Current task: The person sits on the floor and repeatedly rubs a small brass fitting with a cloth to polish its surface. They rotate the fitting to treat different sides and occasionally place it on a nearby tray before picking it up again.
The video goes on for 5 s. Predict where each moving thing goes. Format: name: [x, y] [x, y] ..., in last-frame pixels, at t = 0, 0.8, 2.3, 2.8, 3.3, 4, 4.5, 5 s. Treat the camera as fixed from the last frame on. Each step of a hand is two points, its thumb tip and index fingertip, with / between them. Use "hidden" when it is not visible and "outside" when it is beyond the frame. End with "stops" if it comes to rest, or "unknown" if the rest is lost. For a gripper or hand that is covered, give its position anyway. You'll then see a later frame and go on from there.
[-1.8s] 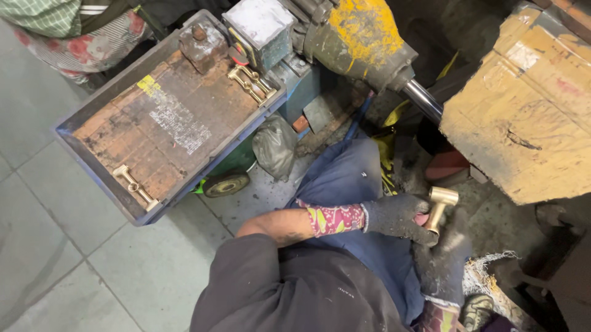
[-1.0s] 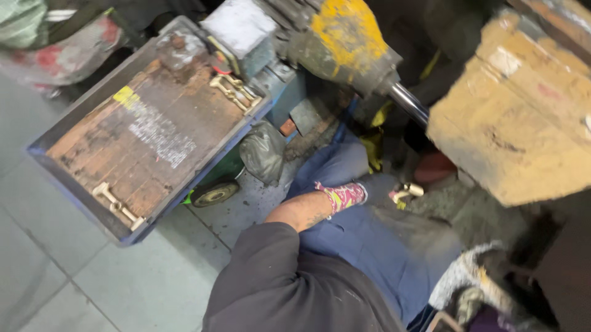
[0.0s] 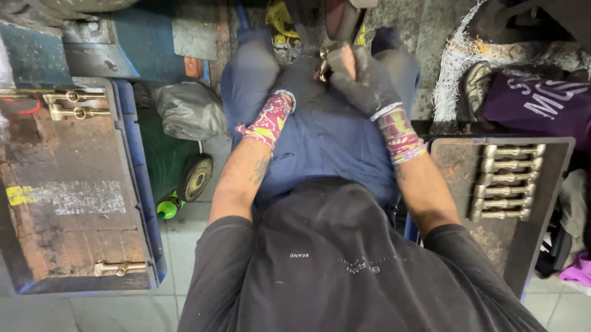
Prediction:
brass T-ended fitting: [324, 65] [327, 67] [368, 103] [341, 58] [343, 59] [352, 65] [336, 58] [354, 64]
reddish-brown polishing compound bar: [346, 61] [451, 72] [473, 159] stops
left hand: [325, 82]/[323, 71] [330, 84]/[321, 65] [322, 93]/[325, 76] [346, 64]/[331, 84] [346, 67]/[340, 78] [354, 74]/[346, 85] [341, 68]/[335, 79] [356, 75]/[343, 88]
right hand: [335, 77]/[351, 55] [439, 63]/[468, 49] [352, 131]/[360, 107] [342, 76]/[355, 60] [345, 74]/[355, 66] [349, 82]/[362, 66] [339, 74]/[351, 65] [349, 82]/[364, 73]

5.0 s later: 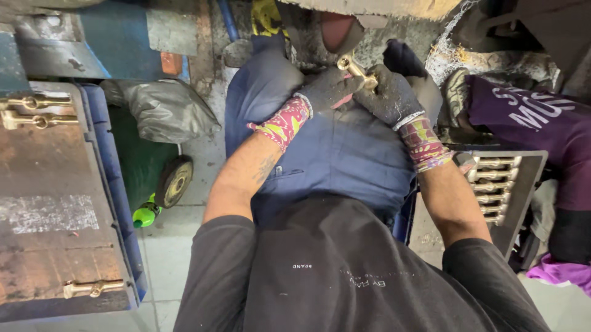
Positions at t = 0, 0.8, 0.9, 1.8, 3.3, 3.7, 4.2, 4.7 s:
brass T-ended fitting: [359, 73] [343, 62] [344, 63] [420, 180] [351, 84] [349, 82] [348, 86] [369, 124]
left hand: [360, 83]/[345, 95] [348, 70]/[341, 80] [350, 71]/[343, 81] [425, 174]/[424, 161] [353, 87]/[352, 83] [358, 82]/[351, 77] [356, 85]/[348, 76] [364, 149]/[362, 112]
right hand: [355, 91]/[370, 82] [347, 79]/[352, 72] [344, 85]/[351, 77] [421, 188]/[443, 154] [345, 99]/[353, 90] [340, 96]/[345, 81] [338, 98]/[339, 86] [350, 127]/[373, 101]

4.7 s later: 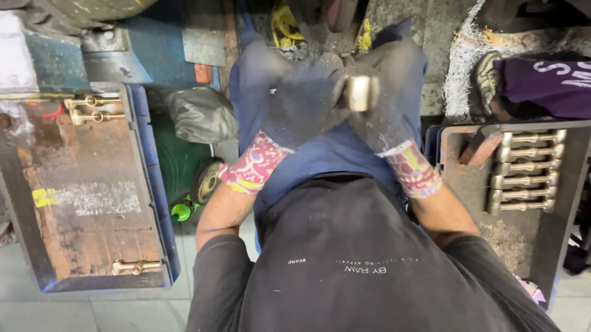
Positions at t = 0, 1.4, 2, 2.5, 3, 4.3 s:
brass T-ended fitting: [356, 92] [327, 60] [325, 58] [326, 61] [328, 68] [329, 58]
left hand: [347, 112]/[339, 74] [315, 76]/[316, 62] [314, 77]/[317, 57] [314, 83]/[316, 59] [309, 79]/[308, 65] [316, 81]/[311, 68]
right hand: [345, 102]/[362, 71] [317, 70]/[322, 66] [314, 67]/[320, 67] [314, 71]/[322, 74] [314, 76]/[323, 73] [321, 72]/[332, 76]

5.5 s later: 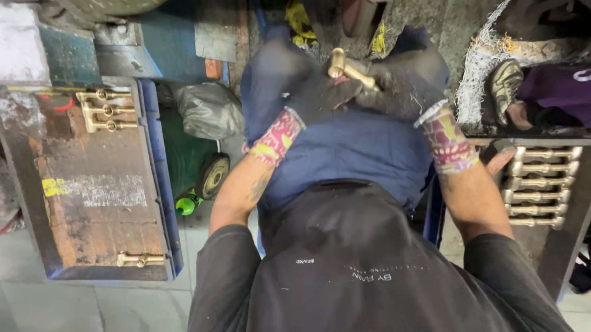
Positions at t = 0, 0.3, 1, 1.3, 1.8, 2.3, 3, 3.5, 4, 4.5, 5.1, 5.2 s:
brass T-ended fitting: [356, 74] [353, 55] [374, 61] [361, 61] [353, 54] [367, 59] [350, 51] [387, 133] [376, 102] [351, 76] [344, 80] [345, 64]
left hand: [356, 90]/[353, 90] [355, 63]/[353, 71] [376, 71]/[369, 81] [365, 70]/[360, 81] [357, 63]/[359, 70] [372, 68]/[369, 78] [356, 58]/[357, 67] [354, 111]/[388, 118] [368, 116]/[365, 99] [361, 75]/[348, 71] [356, 74]/[350, 61] [355, 72]/[347, 44]
right hand: [360, 94]/[359, 73] [355, 71]/[366, 66] [370, 78]/[386, 72] [362, 79]/[375, 69] [355, 70]/[367, 66] [365, 75]/[377, 73] [348, 67]/[359, 64] [384, 144]/[396, 97] [366, 122]/[370, 95] [342, 85]/[338, 84] [336, 89]/[334, 80] [341, 85]/[340, 72]

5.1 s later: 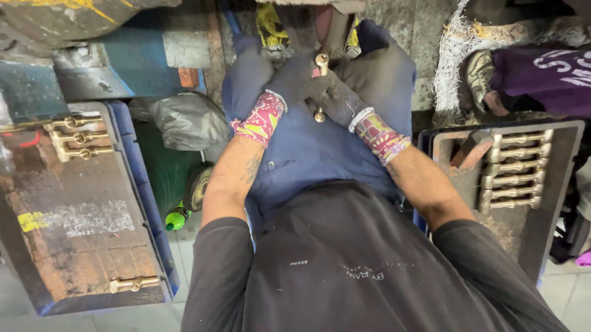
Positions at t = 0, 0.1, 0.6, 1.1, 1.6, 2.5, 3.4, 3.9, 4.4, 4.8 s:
brass T-ended fitting: [321, 83] [320, 68] [331, 100] [312, 74] [325, 64] [320, 66] [313, 67] [359, 159] [341, 90] [321, 69]
left hand: [334, 77]/[326, 62] [331, 77]/[321, 48] [323, 111]/[317, 91] [309, 72]/[303, 78] [315, 67]/[310, 62] [309, 65]/[305, 61] [303, 79]/[292, 64] [349, 186]/[336, 157] [333, 101]/[323, 83] [315, 67]/[311, 69]
right hand: [314, 93]/[312, 83] [318, 90]/[316, 76] [323, 114]/[327, 99] [304, 84]/[306, 82] [311, 81]/[318, 80] [305, 81]/[314, 82] [299, 83]/[305, 74] [350, 153]/[367, 129] [328, 104]/[329, 83] [313, 80]/[314, 74]

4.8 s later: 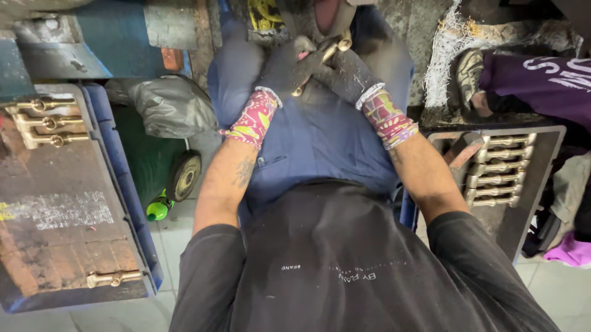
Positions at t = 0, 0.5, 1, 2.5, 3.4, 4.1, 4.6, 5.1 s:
brass T-ended fitting: [323, 59] [314, 69] [311, 60] [286, 86] [253, 60] [246, 53] [254, 51] [262, 59]
reddish-brown polishing compound bar: [464, 151] [464, 151] [464, 151] [464, 151] [439, 92] [347, 66] [485, 70] [479, 161]
left hand: [318, 57]/[312, 59] [315, 62]/[306, 70] [309, 62]/[302, 60] [307, 104]/[303, 95] [262, 60]/[263, 61] [243, 55]/[244, 59] [258, 52]/[253, 56] [268, 61]/[267, 50]
right hand: [314, 70]/[315, 64] [308, 78]/[308, 69] [300, 75]/[304, 65] [423, 149]/[460, 116] [437, 96]/[443, 76] [339, 55]/[336, 57] [474, 56]/[479, 61] [459, 156]/[506, 151]

